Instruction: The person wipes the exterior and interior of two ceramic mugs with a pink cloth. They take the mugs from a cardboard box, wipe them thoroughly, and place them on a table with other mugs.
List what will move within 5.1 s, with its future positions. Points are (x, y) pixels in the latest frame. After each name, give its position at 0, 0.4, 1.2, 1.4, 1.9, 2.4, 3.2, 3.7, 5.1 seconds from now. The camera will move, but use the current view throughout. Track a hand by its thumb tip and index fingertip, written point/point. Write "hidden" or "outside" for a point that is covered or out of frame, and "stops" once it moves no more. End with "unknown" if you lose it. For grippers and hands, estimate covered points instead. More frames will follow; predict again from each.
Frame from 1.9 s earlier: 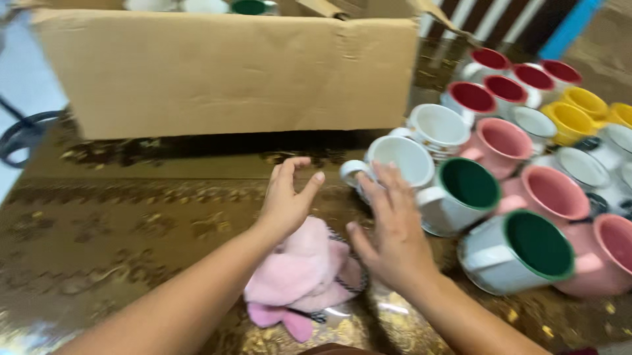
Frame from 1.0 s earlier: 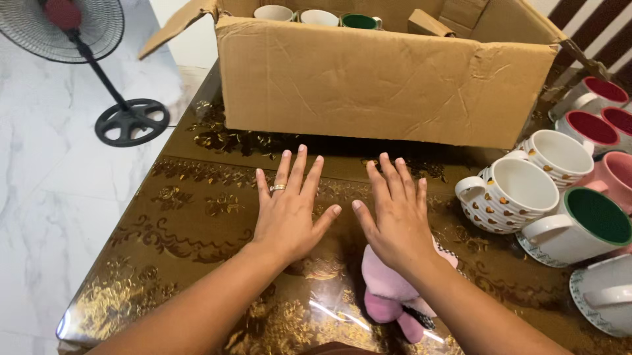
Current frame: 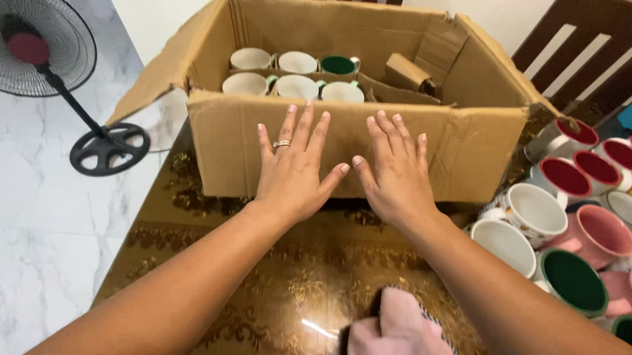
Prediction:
white paw-print mug with green handle: hidden hidden (311, 113) (312, 111) (318, 87) (332, 39) (349, 235) (346, 308) (371, 303)
pink cloth with checkered trim: (397, 330) (397, 330) (397, 330) (397, 330) (397, 330) (397, 330) (397, 330) (397, 330) (387, 340)
left hand: (343, 169)/(322, 114) (334, 112)/(317, 78) (310, 123)/(301, 126) (309, 124)/(303, 125) (306, 85)/(302, 85) (313, 3)/(317, 20) (321, 219)/(333, 222) (311, 283)/(315, 260) (318, 252)/(315, 281)
right hand: (357, 160)/(372, 121) (347, 124)/(360, 86) (336, 117)/(344, 87) (334, 117)/(342, 87) (337, 129)/(349, 87) (353, 113)/(386, 76) (402, 242)/(376, 221) (385, 327)/(375, 285) (426, 338)/(419, 339)

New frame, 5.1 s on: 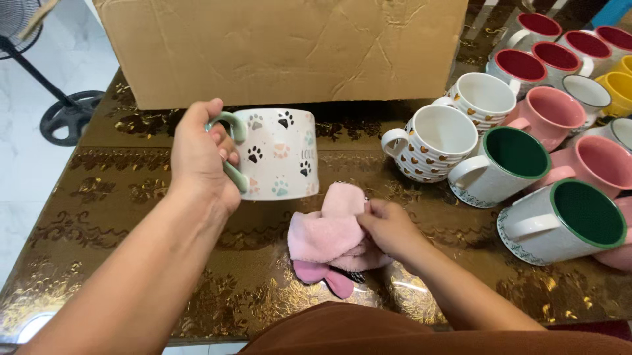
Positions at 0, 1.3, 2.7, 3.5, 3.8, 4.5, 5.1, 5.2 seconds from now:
white paw-print mug with green handle: (275, 155) (279, 191) (283, 177) (292, 180) (288, 182) (286, 181) (288, 172) (291, 173)
pink cloth with checkered trim: (334, 237) (361, 185) (375, 196) (379, 208) (382, 206) (379, 201) (377, 200) (370, 208)
left hand: (212, 101)/(210, 126) (235, 151)/(234, 171) (241, 156)/(240, 176) (233, 164)/(247, 176) (269, 175)/(237, 156) (283, 220)/(257, 146) (288, 220)/(252, 147) (288, 220)/(252, 146)
right hand: (355, 213)/(352, 218) (279, 186)/(274, 150) (268, 178)/(287, 142) (312, 161)/(312, 151) (303, 161)/(310, 151) (298, 163)/(307, 146) (301, 159)/(307, 135) (309, 149)/(316, 138)

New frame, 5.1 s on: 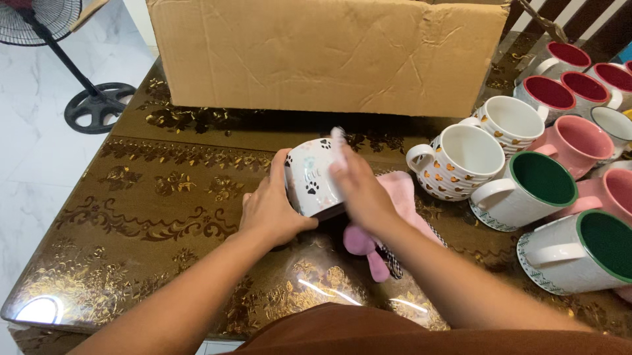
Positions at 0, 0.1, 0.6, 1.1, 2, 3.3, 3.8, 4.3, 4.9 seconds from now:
white paw-print mug with green handle: (317, 177) (319, 178) (308, 188) (319, 183) (312, 164) (342, 175) (351, 167) (350, 164) (345, 164)
pink cloth with checkered trim: (391, 212) (383, 220) (386, 196) (383, 220) (390, 195) (382, 228) (376, 237) (368, 227) (366, 205)
left hand: (313, 224)/(284, 150) (314, 224)/(284, 149) (306, 208)/(285, 146) (304, 231)/(287, 153) (323, 189)/(309, 117) (336, 220)/(322, 131) (342, 219)/(328, 121) (345, 210)/(333, 117) (344, 170)/(321, 109)
right hand: (333, 165)/(338, 142) (340, 156)/(344, 146) (292, 205)/(303, 161) (318, 180)/(331, 156) (315, 187)/(330, 143) (371, 140)/(354, 148) (379, 157)/(344, 161) (383, 154)/(353, 151) (334, 166)/(341, 124)

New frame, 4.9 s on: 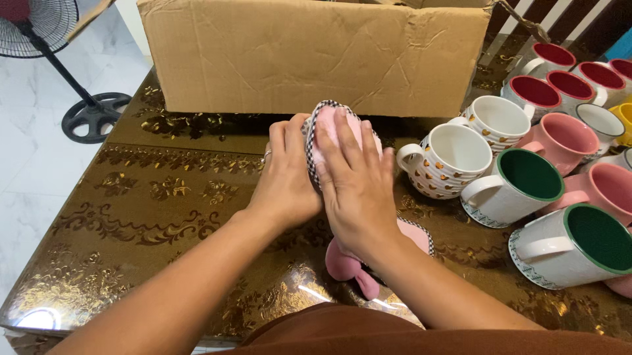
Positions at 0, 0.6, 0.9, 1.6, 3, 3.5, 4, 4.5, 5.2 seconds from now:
white paw-print mug with green handle: (335, 163) (329, 163) (327, 164) (322, 166) (337, 156) (336, 158) (347, 148) (339, 144) (335, 157)
pink cloth with checkered trim: (355, 202) (356, 230) (342, 210) (347, 228) (366, 227) (365, 225) (363, 226) (382, 203) (380, 209)
left hand: (334, 169)/(309, 109) (329, 208)/(307, 124) (322, 178)/(309, 118) (333, 202)/(310, 125) (324, 206)/(297, 115) (329, 209)/(305, 114) (352, 189)/(323, 102) (332, 192)/(306, 103) (326, 204)/(306, 116)
right hand: (323, 164)/(329, 124) (353, 142)/(357, 126) (316, 170)/(333, 115) (336, 147)/(355, 118) (372, 153)/(346, 156) (393, 138)/(374, 146) (370, 129)/(376, 127) (410, 120)/(400, 126) (372, 120)/(353, 126)

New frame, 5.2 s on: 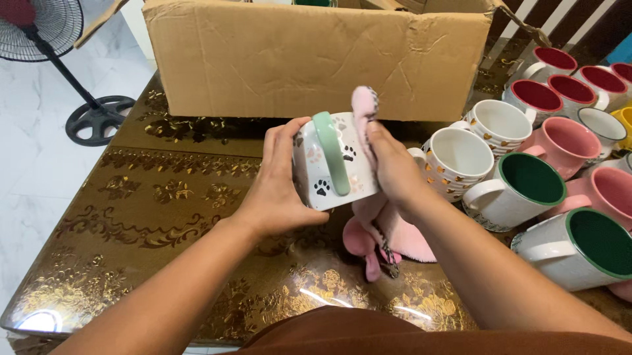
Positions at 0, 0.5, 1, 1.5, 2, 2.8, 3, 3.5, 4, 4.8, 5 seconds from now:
white paw-print mug with green handle: (335, 161) (327, 161) (337, 162) (336, 161) (342, 163) (351, 167) (349, 167) (326, 166) (300, 168) (306, 171) (324, 169)
pink cloth with checkered trim: (380, 212) (364, 220) (381, 216) (379, 221) (382, 221) (374, 234) (374, 234) (370, 219) (359, 199) (360, 200) (365, 211)
left hand: (326, 208)/(306, 120) (323, 206)/(302, 119) (325, 211)/(309, 119) (328, 208)/(310, 119) (326, 212)/(312, 118) (332, 202)/(307, 87) (340, 161)/(296, 109) (276, 137)/(298, 154) (278, 146)/(296, 156) stops
right hand: (371, 124)/(353, 129) (355, 140)/(353, 120) (373, 125)/(352, 134) (365, 126)/(352, 125) (375, 128)/(345, 143) (393, 144)/(344, 152) (392, 144)/(343, 154) (362, 143)/(339, 151) (313, 174)/(320, 132) (324, 171)/(321, 130) (358, 140)/(352, 120)

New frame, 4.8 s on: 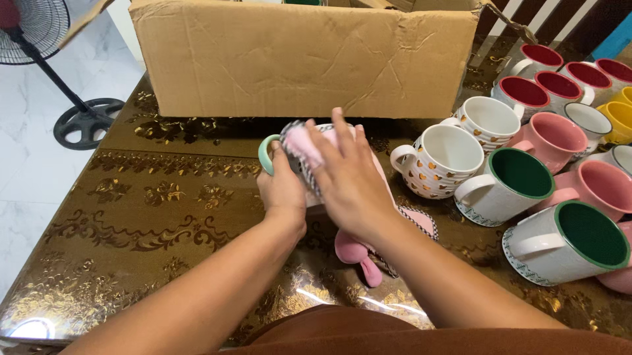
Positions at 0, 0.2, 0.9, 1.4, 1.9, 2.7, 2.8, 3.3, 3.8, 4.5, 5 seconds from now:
white paw-print mug with green handle: (301, 170) (319, 167) (343, 169) (329, 163) (314, 171) (337, 167) (337, 168) (353, 165) (347, 159) (344, 159) (341, 157)
pink cloth with checkered trim: (355, 197) (360, 208) (364, 239) (362, 232) (351, 208) (367, 235) (367, 237) (375, 232) (381, 211) (384, 210) (383, 226)
left hand: (273, 143)/(294, 154) (270, 143)/(290, 154) (292, 138)/(309, 143) (280, 129)/(288, 150) (272, 135)/(277, 149) (286, 136)/(307, 155) (287, 133)/(302, 155) (341, 222)/(329, 100) (343, 207)/(321, 112) (337, 208)/(313, 119) (331, 173)/(302, 150)
right hand: (319, 169)/(316, 128) (352, 137)/(346, 118) (397, 150)/(341, 155) (377, 136)/(329, 151) (322, 159)/(335, 118) (390, 140)/(338, 151) (399, 143)/(338, 152) (410, 138)/(343, 147) (372, 126)/(352, 138) (378, 123)/(357, 135) (398, 142)/(382, 147)

